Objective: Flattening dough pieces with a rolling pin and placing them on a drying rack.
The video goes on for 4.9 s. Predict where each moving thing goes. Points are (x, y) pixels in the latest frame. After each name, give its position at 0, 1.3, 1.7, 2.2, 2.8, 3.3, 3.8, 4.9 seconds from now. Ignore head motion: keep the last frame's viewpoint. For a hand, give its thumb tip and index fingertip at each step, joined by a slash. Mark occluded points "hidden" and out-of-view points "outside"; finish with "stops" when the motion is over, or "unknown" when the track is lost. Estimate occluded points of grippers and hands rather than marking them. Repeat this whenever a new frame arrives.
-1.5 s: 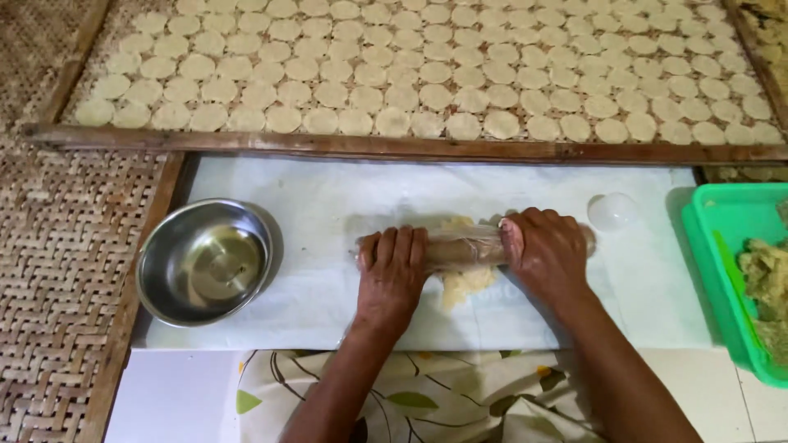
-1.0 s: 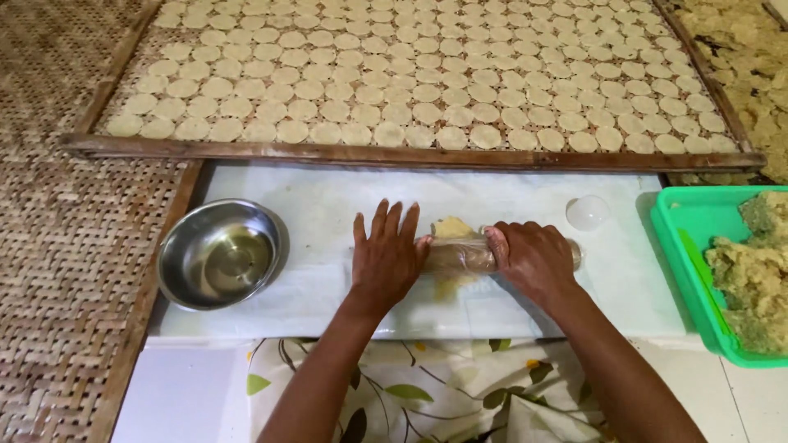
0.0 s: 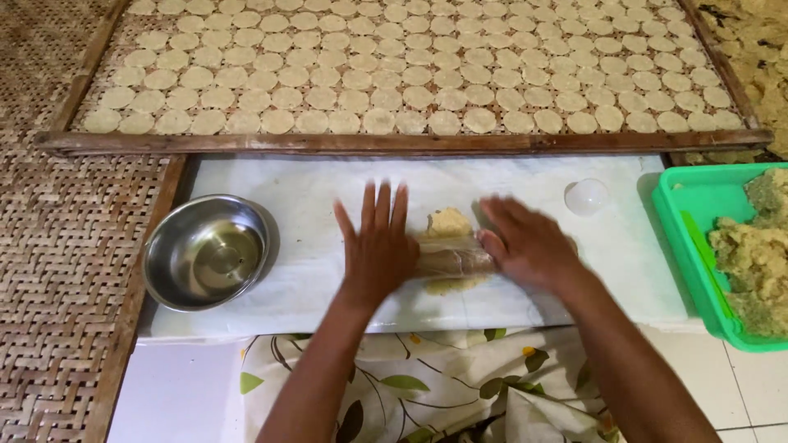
plastic-wrapped wooden rolling pin: (461, 257) (462, 234) (459, 255) (458, 269) (462, 239) (462, 259) (468, 274) (466, 260)
left hand: (404, 241)/(400, 188) (386, 201)/(410, 142) (400, 239)/(403, 183) (415, 259)/(401, 219) (422, 198)/(413, 149) (424, 246)/(406, 209) (429, 281)/(410, 236) (428, 242)/(406, 209)
right hand: (486, 230)/(488, 199) (472, 193)/(468, 159) (468, 221)/(463, 189) (476, 255)/(477, 216) (481, 202)/(475, 168) (478, 236)/(478, 203) (492, 274)/(500, 232) (484, 239)/(484, 208)

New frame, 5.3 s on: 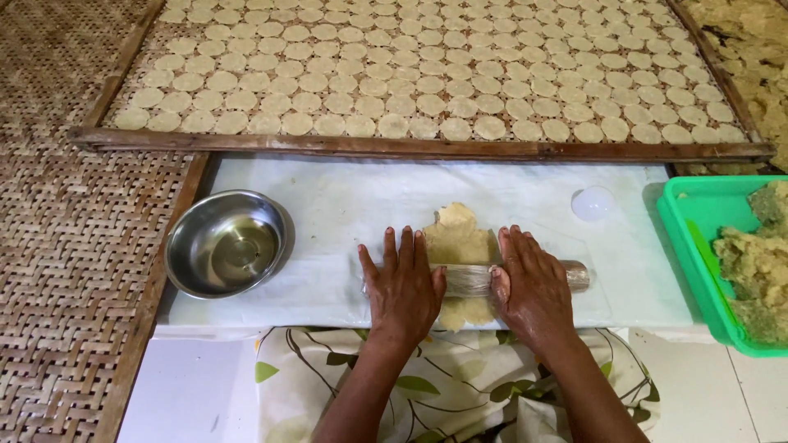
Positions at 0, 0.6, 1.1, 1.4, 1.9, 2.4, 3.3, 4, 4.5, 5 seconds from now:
plastic-wrapped wooden rolling pin: (474, 281) (476, 278) (457, 213) (452, 217) (441, 222) (461, 273) (469, 278) (464, 242) (461, 262) (463, 275)
left hand: (439, 268)/(416, 233) (441, 305)/(426, 246) (409, 259)/(382, 199) (403, 263)/(374, 205) (392, 268)/(363, 210) (432, 295)/(414, 234) (422, 276)/(400, 236) (425, 218)/(414, 190) (419, 242)/(404, 217) (422, 273)/(404, 237)
right hand: (496, 271)/(507, 231) (498, 274)/(511, 227) (468, 330)/(463, 294) (476, 298)/(468, 289) (472, 251)/(465, 244) (509, 250)/(503, 236) (511, 257)/(508, 225) (491, 206)/(489, 174) (496, 229)/(487, 201) (504, 258)/(502, 226)

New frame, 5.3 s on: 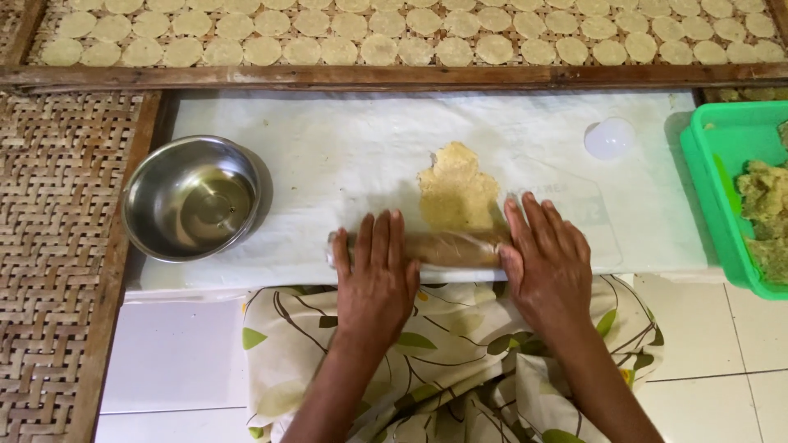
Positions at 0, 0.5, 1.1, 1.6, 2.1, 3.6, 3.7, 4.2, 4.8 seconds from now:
plastic-wrapped wooden rolling pin: (456, 250) (455, 193) (449, 225) (454, 235) (456, 255) (451, 235) (451, 239) (459, 250) (435, 166)
left hand: (416, 261)/(392, 213) (426, 152)/(405, 103) (410, 202)/(388, 171) (414, 224)/(391, 188) (419, 263)/(396, 217) (413, 227)/(394, 189) (413, 234)/(395, 194) (409, 275)/(406, 210) (377, 225)/(341, 151)
right hand: (504, 246)/(512, 203) (493, 143)/(496, 101) (495, 193)/(484, 156) (505, 212)/(497, 174) (507, 256)/(505, 210) (489, 211)/(483, 171) (489, 218)/(484, 178) (500, 271)/(514, 208) (473, 272)/(465, 256)

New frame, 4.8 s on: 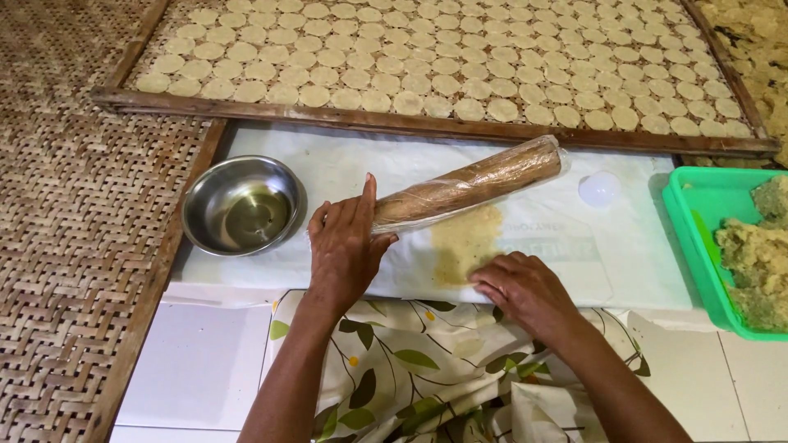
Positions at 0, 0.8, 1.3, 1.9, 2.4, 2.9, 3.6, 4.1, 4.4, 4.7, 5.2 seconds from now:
plastic-wrapped wooden rolling pin: (446, 193) (441, 201) (441, 198) (434, 197) (432, 197) (465, 236) (473, 249) (469, 235) (465, 246) (467, 255) (470, 264)
flattened piece of yellow dough: (467, 239) (464, 238) (462, 236) (467, 233) (460, 228) (468, 211) stops
left hand: (394, 243)/(369, 177) (391, 245)/(370, 182) (390, 244)/(369, 180) (387, 245)/(364, 184) (387, 244)/(363, 183) (428, 265)/(419, 206) (428, 249)/(407, 210) (426, 208)/(417, 171) (423, 226)/(407, 198) (424, 242)/(407, 215) (431, 259)/(410, 219)
right hand: (479, 294)/(471, 279) (503, 247)/(472, 226) (475, 251)/(465, 232) (478, 250)/(476, 247) (487, 233)/(466, 213) (506, 211)/(497, 193) (517, 228)/(509, 200) (502, 194)/(494, 164) (502, 214)/(492, 184) (506, 226)/(497, 199) (511, 243)/(512, 206)

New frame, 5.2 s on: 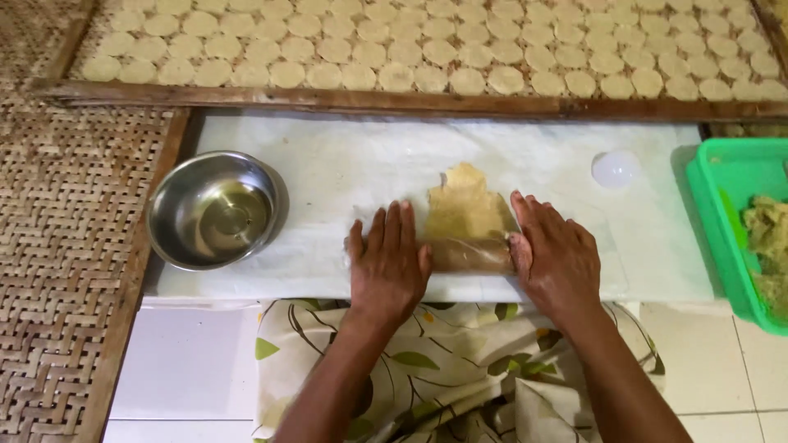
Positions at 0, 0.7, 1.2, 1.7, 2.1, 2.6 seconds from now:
plastic-wrapped wooden rolling pin: (469, 255) (470, 206) (472, 217) (467, 236) (470, 251) (473, 247)
left hand: (426, 248)/(403, 203) (430, 168)/(428, 114) (431, 189)/(420, 144) (427, 217)/(409, 189) (429, 242)/(413, 203) (440, 226)/(422, 180)
right hand: (515, 233)/(518, 190) (499, 146)/(502, 104) (502, 169)/(501, 132) (503, 200)/(493, 167) (514, 222)/(506, 190) (521, 214)/(519, 174)

